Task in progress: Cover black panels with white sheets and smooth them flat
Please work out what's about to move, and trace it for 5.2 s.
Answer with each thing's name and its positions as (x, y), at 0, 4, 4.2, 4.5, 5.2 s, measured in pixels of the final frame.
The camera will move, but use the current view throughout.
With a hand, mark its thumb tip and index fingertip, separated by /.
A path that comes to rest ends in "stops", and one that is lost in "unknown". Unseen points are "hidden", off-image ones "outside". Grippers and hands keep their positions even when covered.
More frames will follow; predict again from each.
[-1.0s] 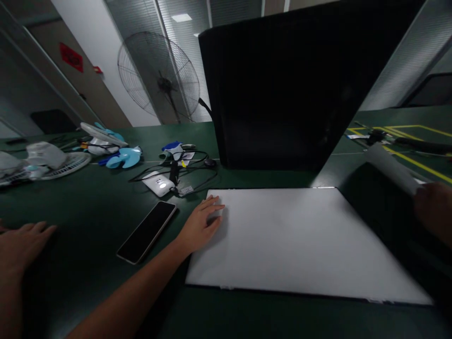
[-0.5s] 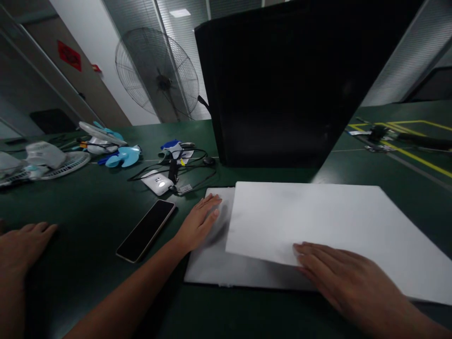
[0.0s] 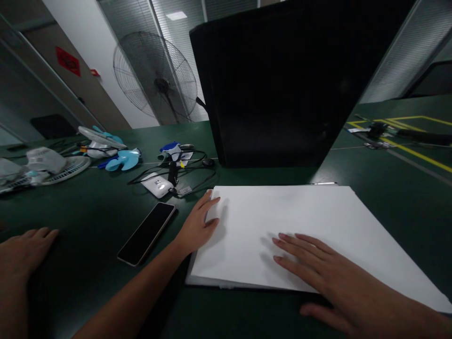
opaque white sheet: (297, 235) outside outside outside (310, 266)
left hand: (216, 219)/(219, 199) (218, 220)/(215, 200) (220, 220)/(219, 199) (220, 218)/(218, 199) (223, 226)/(216, 196)
right hand: (304, 310)/(277, 261) (355, 192)/(358, 181) unknown

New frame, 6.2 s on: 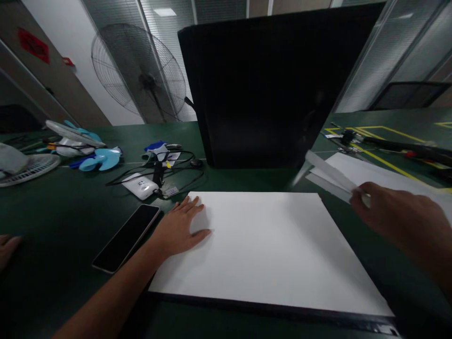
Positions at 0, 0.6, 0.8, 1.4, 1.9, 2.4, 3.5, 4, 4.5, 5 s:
black rectangular panel: (272, 311) hidden hidden hidden hidden hidden (264, 314) (278, 288) (269, 290) (269, 290)
opaque white sheet: (263, 245) (264, 250) (266, 248) (269, 250) (271, 248) (269, 249) (267, 247) (266, 235) stops
frosted translucent sheet: (367, 193) (271, 255) (273, 253) (270, 253) (272, 250) (272, 252) (268, 247) (267, 235) (259, 236) (259, 236)
translucent grey film sheet: hidden (396, 199) (396, 199) (396, 199) (396, 199) (396, 199) (396, 199) (396, 199) (404, 203) (338, 232)
left hand: (209, 232)/(204, 207) (205, 222)/(200, 198) (206, 218)/(200, 198) (205, 221)/(202, 198) (207, 217)/(204, 199) (208, 221)/(205, 200) (209, 214)/(204, 201) (204, 211)/(201, 199) stops
right hand: (352, 201)/(358, 199) outside/(246, 279) (276, 318)/(259, 254) (279, 335)/(259, 257) outside/(260, 255) (298, 237)/(290, 204) (312, 332)/(273, 250) (311, 240)/(295, 213) (351, 193)/(354, 185) (300, 245)/(293, 240)

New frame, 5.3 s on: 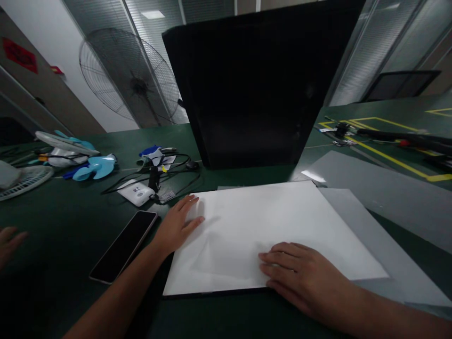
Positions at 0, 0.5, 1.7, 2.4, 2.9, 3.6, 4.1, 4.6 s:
opaque white sheet: (261, 235) (261, 235) (261, 235) (261, 235) (261, 235) (261, 235) (261, 235) (273, 231)
translucent grey film sheet: (307, 240) (274, 236) (262, 234) hidden hidden hidden hidden hidden
glossy translucent film sheet: (388, 193) (388, 193) (384, 189) (282, 239) (265, 235) (262, 236) (269, 241) (280, 235)
left hand: (202, 217)/(199, 200) (199, 216)/(206, 203) (203, 225)/(204, 209) (205, 223)/(203, 200) (202, 222)/(203, 203) (203, 213)/(199, 195) (207, 215)/(204, 195) (251, 299)/(258, 266)
right hand: (273, 283)/(259, 273) (302, 217)/(298, 205) (352, 180)/(358, 184) (285, 247)/(281, 211) (307, 205)/(314, 190) (300, 243)/(290, 207) (295, 295)/(279, 269) (330, 320)/(300, 290)

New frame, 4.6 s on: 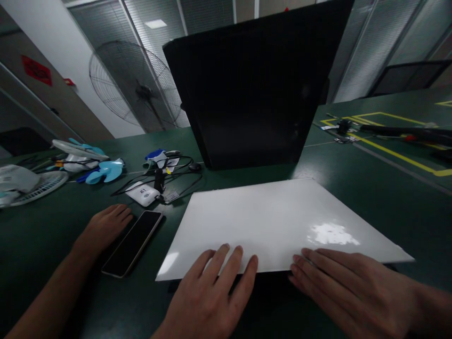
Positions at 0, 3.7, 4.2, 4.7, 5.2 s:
black rectangular panel: (272, 281) (275, 248) (269, 235) (255, 291) (255, 291)
opaque white sheet: (267, 226) (385, 200) stops
glossy translucent film sheet: (267, 226) (364, 193) (372, 194) (299, 222) (270, 228)
left hand: (246, 288)/(254, 258) (233, 292)/(244, 242) (231, 260)/(240, 231) (222, 246)/(223, 213) (229, 279)/(232, 243)
right hand: (321, 308)/(293, 281) (363, 198)/(366, 188) (389, 204)/(388, 204) (321, 272)/(292, 255) (306, 264)/(291, 219)

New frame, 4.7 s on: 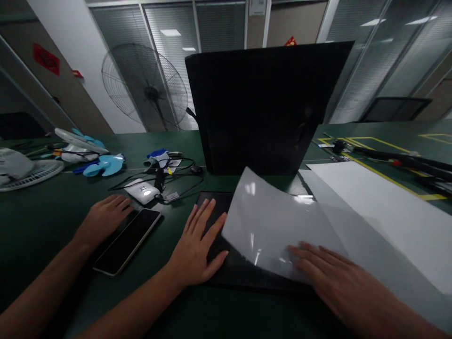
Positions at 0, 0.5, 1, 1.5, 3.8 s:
translucent grey film sheet: (360, 231) (360, 231) (336, 234) (316, 237) (252, 231)
glossy translucent film sheet: (297, 231) (269, 235) (274, 239) (241, 244) hidden
left hand: (222, 248)/(228, 215) (227, 282)/(232, 246) (218, 284)/(226, 250) (221, 277)/(232, 236) (220, 289)/(229, 251)
right hand: (316, 280)/(289, 262) (302, 272)/(290, 227) unknown

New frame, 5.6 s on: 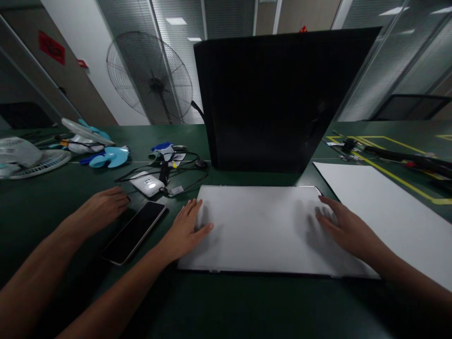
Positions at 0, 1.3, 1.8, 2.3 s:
opaque white sheet: (392, 209) hidden (329, 213) (271, 227)

